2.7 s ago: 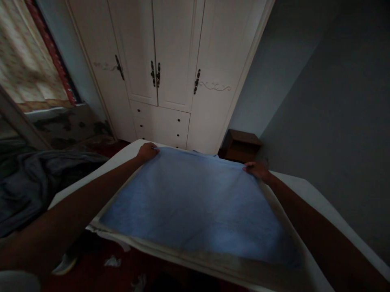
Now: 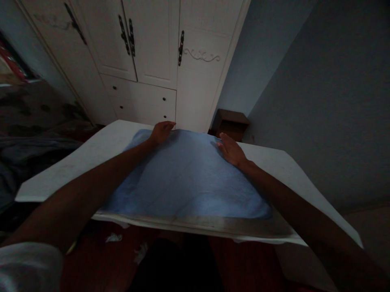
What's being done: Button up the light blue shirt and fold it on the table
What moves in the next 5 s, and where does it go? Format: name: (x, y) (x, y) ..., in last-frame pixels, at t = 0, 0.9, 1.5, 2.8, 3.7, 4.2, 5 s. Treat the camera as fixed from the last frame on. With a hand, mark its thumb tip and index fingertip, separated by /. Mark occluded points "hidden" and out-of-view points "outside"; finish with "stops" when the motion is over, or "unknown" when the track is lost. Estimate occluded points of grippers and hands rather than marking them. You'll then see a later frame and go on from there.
left hand: (175, 123)/(177, 128) (140, 175)/(141, 163) (109, 213)/(108, 186) (107, 201)/(94, 185) (106, 187)/(102, 182) (101, 196)/(94, 175) (113, 167)/(105, 163)
right hand: (217, 143)/(218, 133) (250, 203)/(246, 183) (267, 211)/(264, 205) (265, 209)/(267, 211) (249, 184)/(246, 184) (259, 192)/(259, 183) (225, 184)/(225, 168)

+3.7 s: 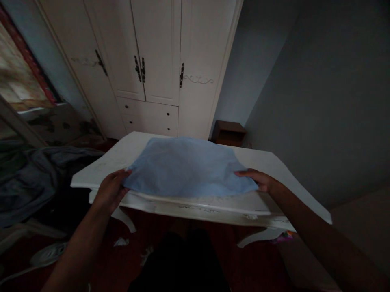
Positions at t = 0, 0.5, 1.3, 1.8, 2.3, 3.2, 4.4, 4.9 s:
left hand: (133, 174)/(130, 171) (129, 180)/(123, 167) (135, 163)/(128, 161) (177, 167)/(174, 156) (159, 154)/(154, 150) (160, 147)/(159, 144) (123, 193)/(118, 189) (132, 176)/(129, 172)
right hand: (236, 174)/(234, 175) (244, 180)/(245, 174) (218, 176)/(219, 165) (217, 168)/(220, 159) (224, 170)/(227, 163) (226, 171)/(229, 162) (176, 150)/(184, 143) (171, 150)/(178, 146)

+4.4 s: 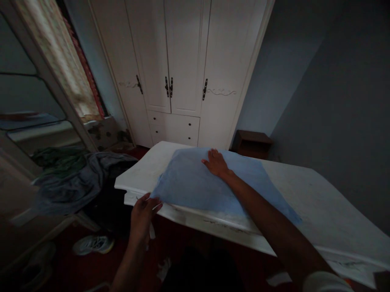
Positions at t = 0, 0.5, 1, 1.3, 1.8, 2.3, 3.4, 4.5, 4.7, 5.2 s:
light blue shirt: (217, 180) (217, 180) (217, 181) (224, 182) (227, 179) (233, 178) (238, 185) (248, 183) (248, 181) (249, 178)
left hand: (156, 198)/(152, 194) (165, 183)/(161, 178) (169, 180)/(167, 171) (183, 186)/(185, 172) (187, 191)/(196, 176) (219, 181)/(226, 169) (298, 209)/(297, 200) (298, 234)/(299, 221) (311, 245)/(315, 229) (245, 204)/(231, 178)
right hand: (202, 160)/(209, 153) (197, 159)/(202, 156) (166, 153)/(175, 160) (171, 154)/(181, 158) (181, 153)/(183, 148) (207, 142)/(208, 141) (255, 161)/(258, 161) (272, 178)/(269, 170) (269, 179)/(270, 173) (262, 184)/(260, 172)

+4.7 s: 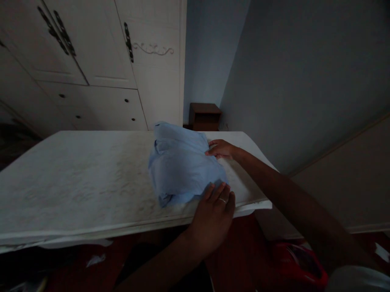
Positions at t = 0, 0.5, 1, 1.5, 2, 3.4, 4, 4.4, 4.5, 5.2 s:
left hand: (231, 212)/(235, 195) (173, 194)/(150, 171) (155, 202)/(175, 186) (174, 210)/(175, 197) (193, 186)/(195, 181) (204, 213)/(205, 181) (203, 211)/(205, 181) (203, 212)/(203, 182) (201, 206)/(202, 182) (177, 137)/(170, 132)
right hand: (204, 154)/(206, 147) (191, 165)/(191, 150) (199, 172)/(200, 157) (176, 150)/(179, 143) (145, 134)/(154, 129) (183, 135)/(189, 131) (196, 150)/(199, 140) (202, 188)/(198, 166) (209, 189)/(206, 168) (213, 191)/(211, 168)

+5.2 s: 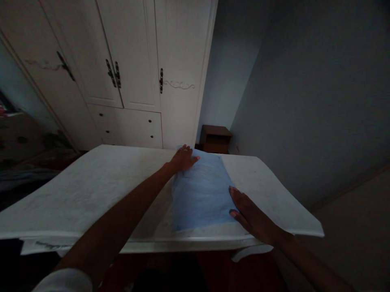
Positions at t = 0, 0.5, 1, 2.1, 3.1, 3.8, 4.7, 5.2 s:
light blue shirt: (203, 187) (203, 187) (203, 187) (205, 185) (203, 186) (203, 194) (203, 193) (195, 198)
left hand: (197, 158)/(191, 152) (197, 164)/(192, 155) (196, 162)/(192, 157) (201, 203)/(201, 185) (203, 241)/(211, 226) (177, 215)/(175, 216) (188, 205)/(186, 200) (160, 220)/(156, 212)
right hand: (232, 215)/(231, 191) (207, 174)/(207, 159) (208, 160)/(213, 156) (221, 161)/(219, 162) (220, 173)/(221, 165) (233, 237)/(229, 212) (230, 215)/(219, 214) (237, 201)/(226, 208)

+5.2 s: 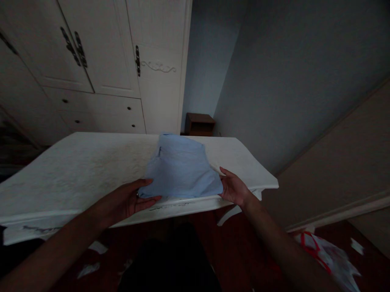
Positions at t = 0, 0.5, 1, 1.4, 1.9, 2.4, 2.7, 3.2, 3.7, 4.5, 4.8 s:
light blue shirt: (183, 166) (174, 174) (177, 174) (200, 166) (232, 161) (234, 162) (231, 159) stops
left hand: (154, 186)/(149, 183) (139, 199)/(137, 194) (143, 194)/(148, 194) (180, 182)/(179, 182) (229, 173)/(225, 174) (220, 159)/(206, 155) (239, 176)/(237, 170) (236, 199)/(241, 178) (235, 198)/(241, 178) (232, 187)/(235, 181) (182, 174)/(191, 173)
right hand: (218, 169)/(210, 175) (193, 148)/(191, 150) (188, 151)/(189, 148) (205, 144)/(206, 144) (233, 145)/(234, 144) (230, 137)/(234, 134) (205, 136)/(207, 130) (201, 137)/(203, 134) (212, 136)/(217, 132) (217, 141)/(214, 139) (191, 166)/(182, 162)

